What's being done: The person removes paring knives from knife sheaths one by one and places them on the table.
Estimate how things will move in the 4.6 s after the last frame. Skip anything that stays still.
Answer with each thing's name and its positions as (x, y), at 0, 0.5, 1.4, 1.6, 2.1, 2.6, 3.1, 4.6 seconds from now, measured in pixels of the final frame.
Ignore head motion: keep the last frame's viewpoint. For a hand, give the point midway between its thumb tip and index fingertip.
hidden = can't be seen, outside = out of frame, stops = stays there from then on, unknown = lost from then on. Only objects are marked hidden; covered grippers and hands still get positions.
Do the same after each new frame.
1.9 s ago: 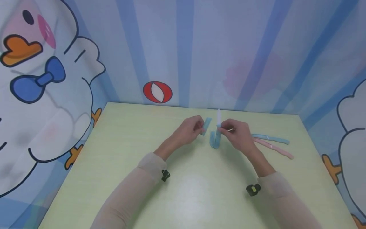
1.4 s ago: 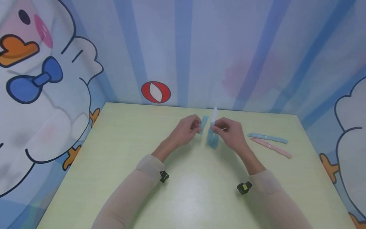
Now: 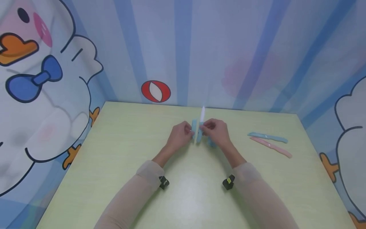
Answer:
blue-handled paring knife: (201, 124) (201, 129) (201, 134) (200, 134) (201, 134) (201, 134) (204, 137) (204, 137)
blue knife sheath: (194, 128) (195, 133) (195, 137) (195, 137) (196, 136) (195, 135) (195, 139) (195, 139)
left hand: (191, 129) (192, 133) (190, 138) (191, 137) (192, 137) (191, 135) (190, 122) (196, 113)
right hand: (200, 125) (199, 129) (201, 134) (202, 134) (202, 133) (201, 131) (204, 121) (212, 115)

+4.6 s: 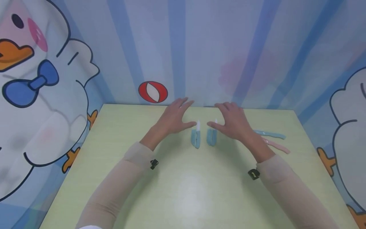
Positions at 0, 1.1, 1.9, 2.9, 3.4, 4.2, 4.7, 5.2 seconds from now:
pink-handled paring knife: (277, 146) (277, 146) (277, 146) (277, 146) (277, 146) (269, 143) (265, 146) (261, 148)
pink knife sheath: (266, 141) (266, 141) (266, 141) (266, 141) (266, 141) (256, 137) (252, 142) (249, 146)
left hand: (193, 112) (197, 114) (216, 115) (237, 128) (242, 136) (242, 138) (243, 140) (242, 142)
right hand: (210, 114) (217, 117) (232, 115) (254, 119) (260, 128) (261, 141) (255, 144) (251, 145)

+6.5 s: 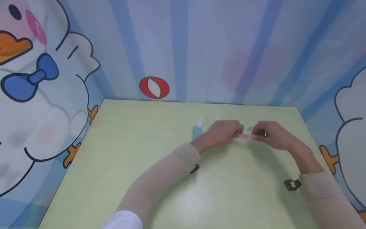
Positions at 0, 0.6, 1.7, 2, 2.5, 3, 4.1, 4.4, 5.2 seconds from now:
pink-handled paring knife: (253, 137) (248, 133) (234, 129) (231, 129) (230, 129) (231, 126) (218, 118) (214, 115) (202, 107)
pink knife sheath: (240, 135) (234, 132) (219, 127) (215, 126) (210, 125) (203, 122) (195, 117) (195, 116) (193, 112)
left hand: (232, 133) (225, 130) (212, 127) (208, 126) (202, 124) (197, 122) (193, 118) (192, 116) (192, 113)
right hand: (247, 135) (242, 132) (230, 130) (228, 129) (228, 128) (229, 126) (215, 118) (211, 116) (201, 110)

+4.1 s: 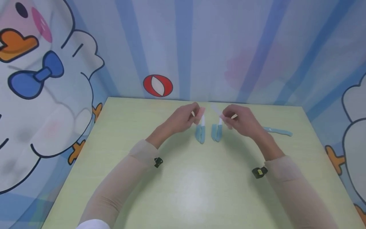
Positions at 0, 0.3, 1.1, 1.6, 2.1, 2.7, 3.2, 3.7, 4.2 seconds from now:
pink-handled paring knife: (222, 116) (218, 114) (206, 106) (201, 108) (196, 113) (193, 120) (190, 122) (188, 125) (188, 129)
pink knife sheath: (199, 116) (198, 115) (196, 111) (194, 112) (190, 118) (188, 125) (185, 127) (184, 129) (183, 133)
left hand: (196, 117) (196, 115) (195, 111) (192, 113) (189, 118) (187, 123) (183, 125) (183, 128) (182, 130)
right hand: (219, 117) (215, 115) (205, 109) (200, 110) (196, 115) (193, 120) (190, 122) (189, 125) (190, 129)

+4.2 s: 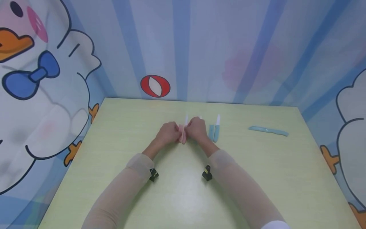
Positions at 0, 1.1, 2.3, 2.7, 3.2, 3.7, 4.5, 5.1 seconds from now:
left hand: (180, 131) (179, 126) (180, 111) (184, 108) (187, 103) (188, 102) unknown
right hand: (188, 129) (188, 128) (197, 112) (203, 110) (209, 109) (213, 108) (218, 111) (227, 110)

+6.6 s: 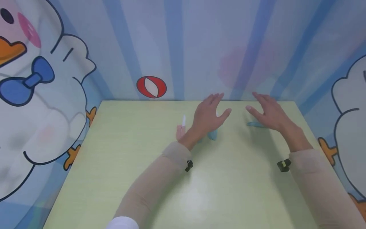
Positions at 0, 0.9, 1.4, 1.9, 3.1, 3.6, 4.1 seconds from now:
blue paring knife with sheath: (259, 125) (259, 125) (259, 125) (265, 118) (261, 125) (262, 125) (258, 124)
left hand: (223, 103) (242, 117) (244, 120) (247, 124) (245, 129) (243, 127) (237, 124)
right hand: (245, 101) (259, 107) (262, 117) (264, 124) (260, 129) (258, 128) (252, 125)

